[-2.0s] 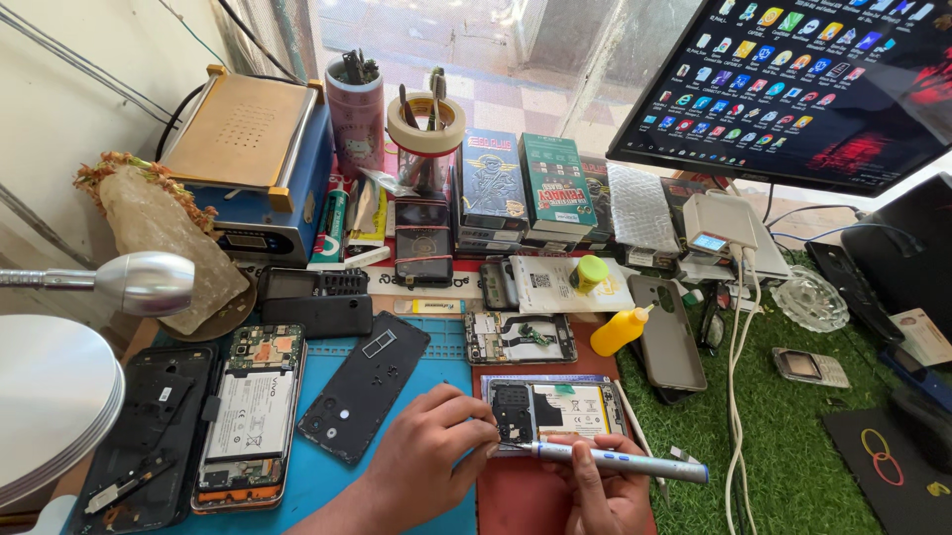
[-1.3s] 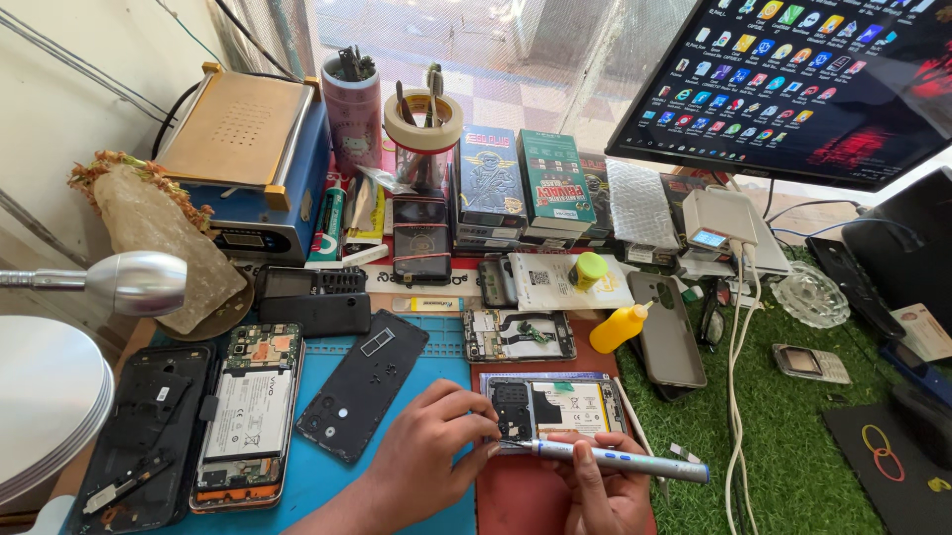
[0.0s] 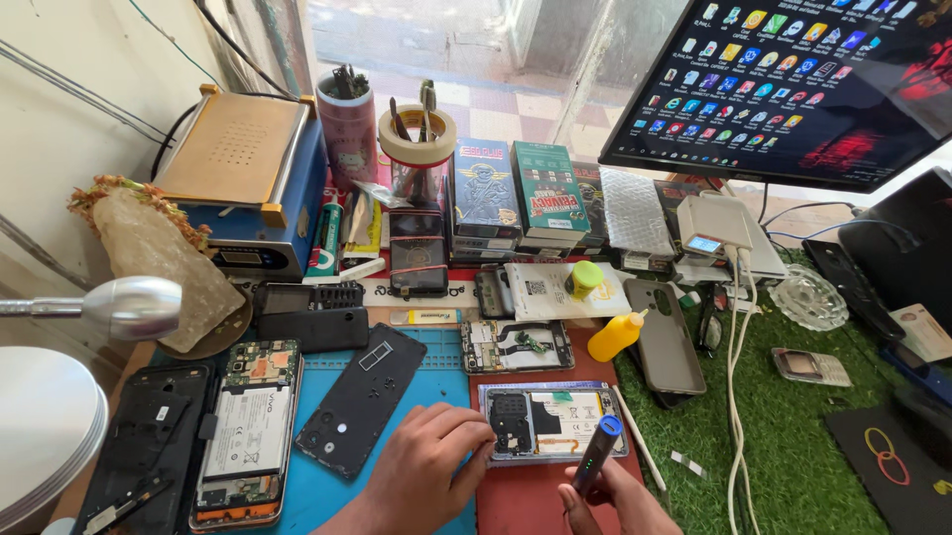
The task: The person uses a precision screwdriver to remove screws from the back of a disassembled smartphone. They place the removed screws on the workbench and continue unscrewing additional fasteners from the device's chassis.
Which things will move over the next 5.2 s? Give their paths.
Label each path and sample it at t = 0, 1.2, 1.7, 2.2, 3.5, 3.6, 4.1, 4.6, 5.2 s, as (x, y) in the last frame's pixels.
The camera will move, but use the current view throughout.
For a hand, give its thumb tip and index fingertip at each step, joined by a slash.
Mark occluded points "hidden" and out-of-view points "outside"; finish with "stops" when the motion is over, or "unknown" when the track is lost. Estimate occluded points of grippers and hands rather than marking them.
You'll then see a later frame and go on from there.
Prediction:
silver precision screwdriver with blue cap: (595, 456) (617, 464) (613, 467) (611, 466) (612, 471) (612, 470) (610, 470) (613, 472) (584, 469)
left hand: (486, 452)/(483, 441) (502, 468)/(488, 457) (503, 472)/(487, 459) (501, 473)/(485, 460) (496, 471)/(483, 460) (498, 473)/(483, 460) (498, 473)/(483, 459) (502, 474)/(487, 454) (500, 474)/(492, 422)
right hand: (565, 488)/(574, 465) (584, 464)/(601, 452) (576, 468)/(600, 451) (575, 468)/(599, 451) (575, 469)/(599, 453) (573, 470)/(599, 454) (572, 469)/(597, 453) (576, 471)/(599, 452) (542, 474)/(570, 441)

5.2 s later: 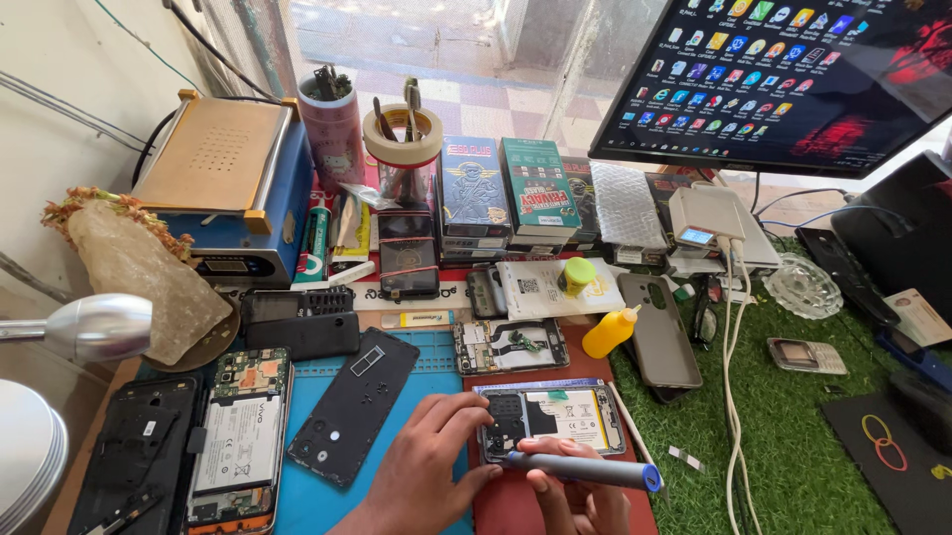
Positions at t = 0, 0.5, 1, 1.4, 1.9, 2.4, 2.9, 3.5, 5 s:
silver precision screwdriver with blue cap: (580, 468) (579, 467) (574, 465) (568, 451) (544, 442) (535, 439) (528, 442) (628, 447) (624, 446)
left hand: (495, 476)/(486, 424) (494, 476)/(485, 421) (497, 475)/(485, 421) (494, 475)/(484, 420) (489, 475)/(481, 419) (485, 473)/(478, 413) (486, 471)/(479, 413) (366, 405)/(366, 400) (343, 426)/(357, 418)
right hand: (538, 474)/(566, 440) (535, 475)/(564, 438) (533, 473)/(560, 437) (527, 465)/(548, 434) (511, 458)/(524, 435) (504, 455)/(513, 437) (499, 455)/(511, 432) (597, 449)/(617, 432) (592, 448)/(609, 430)

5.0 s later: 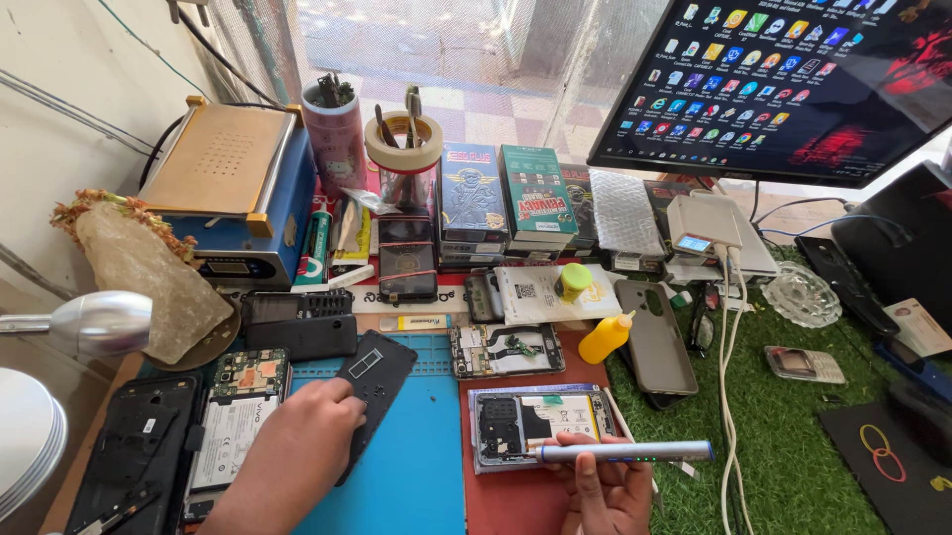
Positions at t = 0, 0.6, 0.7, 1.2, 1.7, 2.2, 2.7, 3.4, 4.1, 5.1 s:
silver precision screwdriver with blue cap: (620, 452) (619, 447) (617, 452) (598, 389) (597, 400) (602, 403) (600, 404) (668, 368) (663, 368) (652, 364)
left hand: (341, 428)/(355, 420) (397, 426)/(395, 414) (433, 432)/(428, 421) (482, 404)/(471, 404) (486, 412)/(482, 395) (486, 416)/(480, 369) (485, 418)/(482, 367) (511, 474)/(502, 393) stops
right hand: (589, 453)/(606, 436) (588, 455)/(605, 437) (588, 452)/(602, 435) (580, 398)/(587, 379) (573, 411)/(583, 389) (578, 410)/(588, 389) (573, 413)/(585, 391) (633, 383)/(659, 352) (627, 385)/(652, 353) (617, 380)/(637, 357)

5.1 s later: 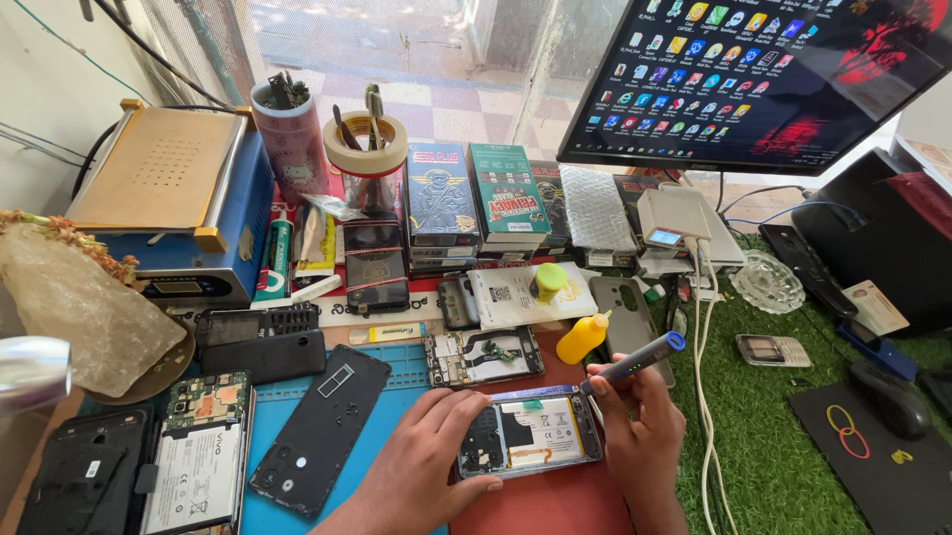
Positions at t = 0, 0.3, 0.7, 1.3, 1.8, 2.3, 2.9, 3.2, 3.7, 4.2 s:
silver precision screwdriver with blue cap: (632, 364) (633, 363) (636, 364) (693, 376) (643, 399) (386, 337) (370, 354) (369, 355) (369, 357) (393, 352)
left hand: (497, 490)/(483, 398) (496, 490)/(484, 397) (496, 488)/(483, 399) (497, 490)/(483, 402) (495, 488)/(483, 403) (482, 441)/(495, 404) (483, 479)/(501, 430) (485, 485)/(498, 433) (489, 484)/(497, 430) (493, 484)/(495, 427)
right hand: (598, 382)/(617, 358) (597, 381)/(616, 358) (601, 381)/(621, 359) (651, 380)/(673, 366) (620, 402)/(627, 386) (357, 381)/(375, 358) (349, 392)/(363, 359) (348, 392)/(361, 361) (345, 395)/(359, 361) (361, 389)/(377, 358)

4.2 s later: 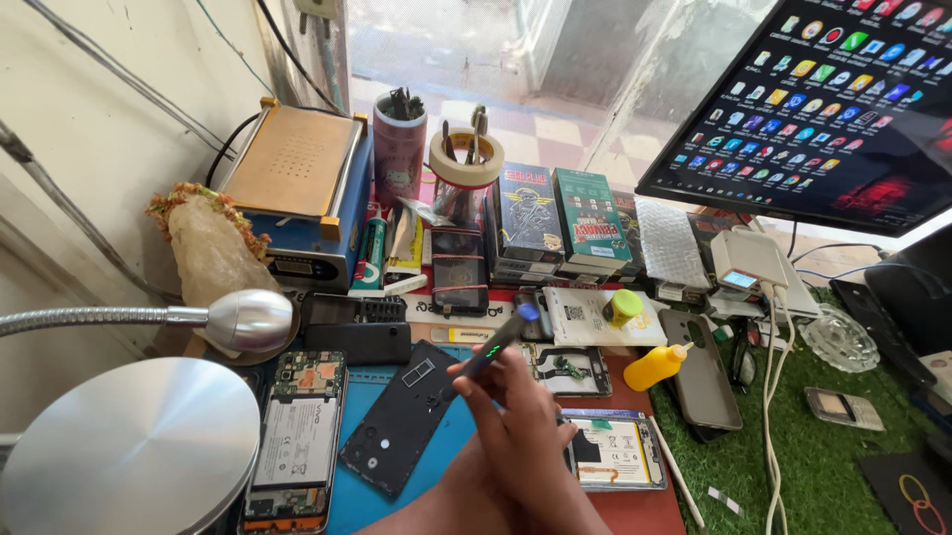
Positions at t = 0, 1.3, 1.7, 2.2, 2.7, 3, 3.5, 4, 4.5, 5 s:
silver precision screwdriver with blue cap: (494, 348) (784, 479) (779, 479) (742, 450) (725, 456) (731, 455) (723, 452) (772, 458) (498, 383) (496, 383)
left hand: (561, 491)/(567, 437) (568, 492)/(568, 417) (573, 494)/(568, 417) (570, 492)/(568, 416) (568, 492)/(565, 414) (566, 490)/(563, 413) (566, 489)/(564, 411) (566, 491)/(565, 419) (546, 482)/(564, 431) (546, 481)/(564, 435)
right hand: (462, 377)/(478, 351) (746, 485)/(783, 460) (742, 486)/(778, 459) (705, 472)/(729, 443) (689, 472)/(712, 448) (693, 471)/(716, 447) (687, 471)/(708, 444) (713, 461)/(739, 437) (474, 411)/(488, 381) (475, 407)/(490, 377)

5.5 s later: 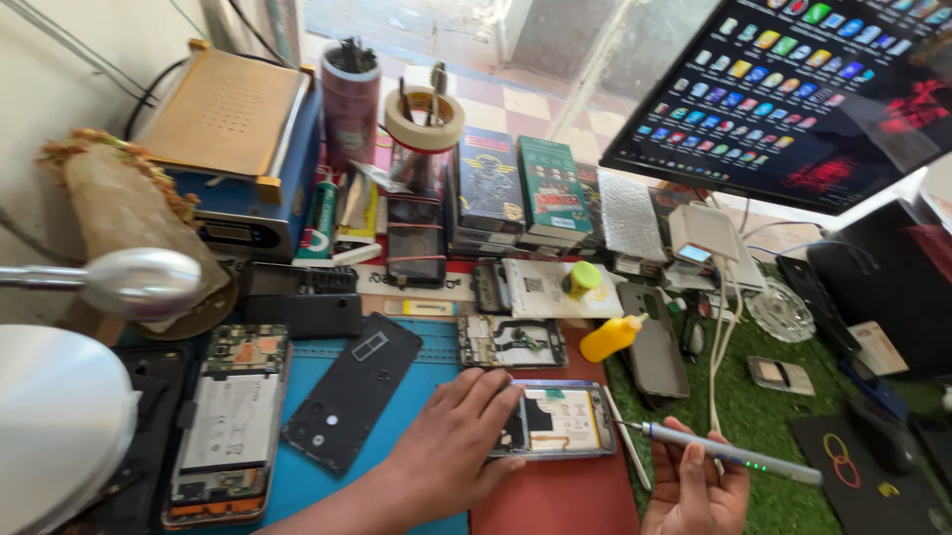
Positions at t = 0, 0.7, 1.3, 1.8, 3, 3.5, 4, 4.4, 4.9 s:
silver precision screwdriver with blue cap: (726, 452) (732, 482) (734, 485) (738, 489) (664, 477) (664, 482) (662, 487) (661, 483) (665, 479)
left hand: (518, 466)/(515, 385) (520, 470)/(508, 370) (520, 470)/(507, 369) (523, 473)/(516, 376) (534, 472)/(538, 460) stops
right hand: (699, 444)/(712, 432) (702, 473)/(719, 465) (702, 476)/(720, 468) (704, 480)/(721, 468) (632, 480)/(648, 452) (628, 480)/(648, 453) (621, 484)/(642, 457) (622, 483)/(643, 456) (628, 480)/(648, 452)

